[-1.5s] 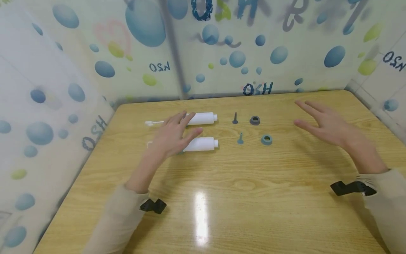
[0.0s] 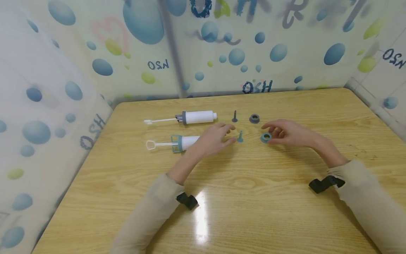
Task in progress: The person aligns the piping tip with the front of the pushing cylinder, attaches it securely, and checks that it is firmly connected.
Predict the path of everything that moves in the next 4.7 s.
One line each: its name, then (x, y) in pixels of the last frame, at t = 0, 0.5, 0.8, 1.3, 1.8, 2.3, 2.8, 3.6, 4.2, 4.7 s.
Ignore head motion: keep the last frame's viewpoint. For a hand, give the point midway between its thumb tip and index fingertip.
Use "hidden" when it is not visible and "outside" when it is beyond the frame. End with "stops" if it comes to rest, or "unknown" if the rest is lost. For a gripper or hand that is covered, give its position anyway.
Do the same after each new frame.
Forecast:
teal piping tip: (240, 138) (240, 138) (241, 138) (239, 132) (240, 131) (244, 131) (246, 132) (249, 130) (253, 127) (254, 127)
teal coupler ring: (266, 138) (266, 138) (266, 138) (266, 134) (262, 128) (259, 126) stops
left hand: (232, 134) (237, 134) (239, 136) (236, 133) (236, 134) (239, 134) (242, 133) (246, 132) stops
right hand: (262, 136) (260, 139) (260, 138) (262, 133) (259, 128) (257, 127) stops

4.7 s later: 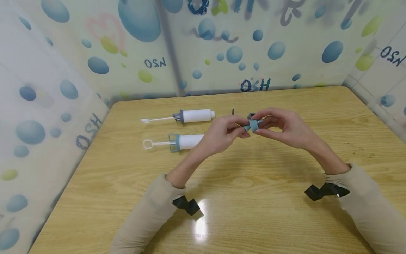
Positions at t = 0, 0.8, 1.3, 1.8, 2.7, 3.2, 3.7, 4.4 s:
teal piping tip: (252, 126) (258, 126) (258, 128) (259, 130) (261, 130) stops
teal coupler ring: (254, 125) (252, 128) (251, 130) (249, 133) (251, 130) stops
left hand: (245, 128) (244, 128) (244, 128) (242, 129) (243, 130) (227, 130) (209, 135) (193, 141)

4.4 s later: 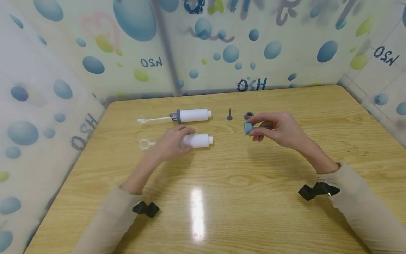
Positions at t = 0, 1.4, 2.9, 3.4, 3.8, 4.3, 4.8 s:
white piping syringe with teal handle: (188, 142) (201, 135) (213, 131) stops
left hand: (190, 141) (207, 136) (222, 131) stops

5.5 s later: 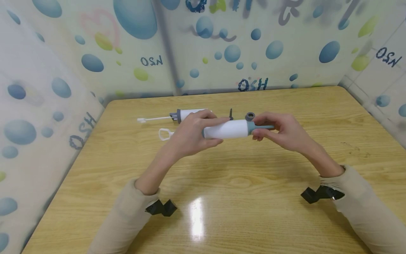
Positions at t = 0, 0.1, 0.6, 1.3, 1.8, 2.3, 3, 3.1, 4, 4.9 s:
white piping syringe with teal handle: (215, 131) (216, 132) (215, 131) (216, 130) (217, 129) (217, 128) (216, 137) (217, 139) (216, 150) (217, 152)
teal piping tip: (263, 127) (264, 128) (262, 126) (264, 124) (265, 123) (266, 120) (259, 133) (258, 136) (252, 147) (255, 150)
teal coupler ring: (251, 127) (252, 129) (251, 127) (253, 125) (254, 124) (255, 121) (249, 133) (249, 137) (245, 148) (246, 150)
left hand: (223, 131) (223, 131) (222, 130) (223, 129) (224, 128) (222, 127) (212, 139) (212, 141) (212, 151) (215, 134)
right hand: (250, 129) (250, 127) (250, 129) (250, 127) (250, 124) (252, 122) (246, 136) (245, 139) (239, 151) (248, 135)

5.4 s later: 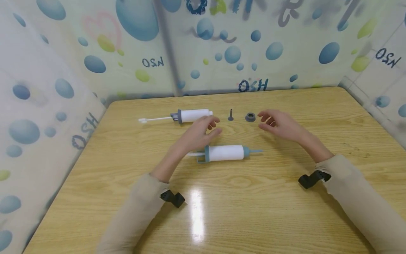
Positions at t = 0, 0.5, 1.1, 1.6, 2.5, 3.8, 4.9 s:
gray coupler ring: (251, 117) (251, 117) (251, 117) (251, 117) (250, 119) (244, 110) (241, 114)
left hand: (217, 126) (221, 120) (226, 113) (229, 112) (229, 113) (223, 115) (234, 120)
right hand: (255, 121) (251, 116) (245, 115) (245, 118) (245, 120) (242, 111) (240, 115)

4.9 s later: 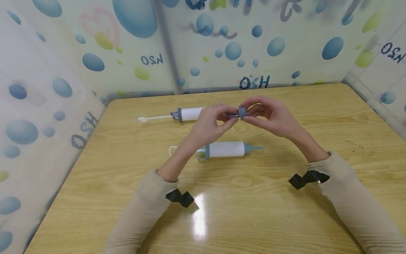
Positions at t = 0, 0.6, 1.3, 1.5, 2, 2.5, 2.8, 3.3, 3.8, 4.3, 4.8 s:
gray piping tip: (236, 116) (241, 114) (245, 118) (245, 119) (247, 119) (248, 117) (248, 116) (249, 115) stops
gray coupler ring: (242, 112) (242, 112) (239, 118) (238, 119) (238, 120) (239, 117) (240, 116) (240, 116) (241, 116) stops
left hand: (235, 118) (235, 117) (231, 116) (231, 117) (232, 119) (226, 114) (213, 112) (198, 110) (191, 114) (191, 120) (192, 117)

